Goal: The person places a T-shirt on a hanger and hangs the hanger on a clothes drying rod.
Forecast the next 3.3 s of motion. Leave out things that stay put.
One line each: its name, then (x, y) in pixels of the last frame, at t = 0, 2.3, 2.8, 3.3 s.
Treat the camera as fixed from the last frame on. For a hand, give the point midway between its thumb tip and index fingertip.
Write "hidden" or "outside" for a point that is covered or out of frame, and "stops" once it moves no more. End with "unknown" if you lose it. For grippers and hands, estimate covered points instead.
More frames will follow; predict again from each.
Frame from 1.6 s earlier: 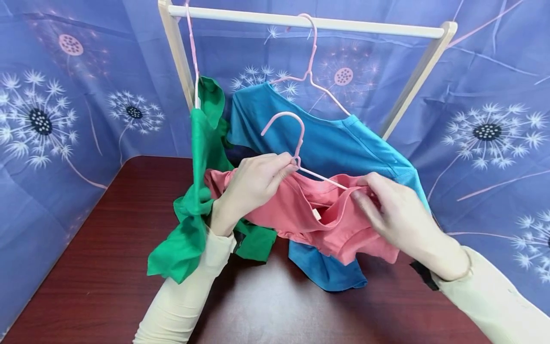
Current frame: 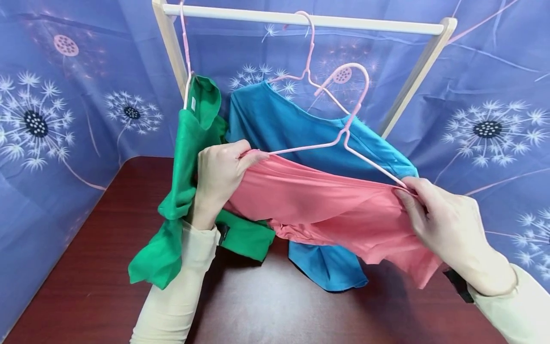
left hand: (257, 162) (272, 167) (276, 170) unknown

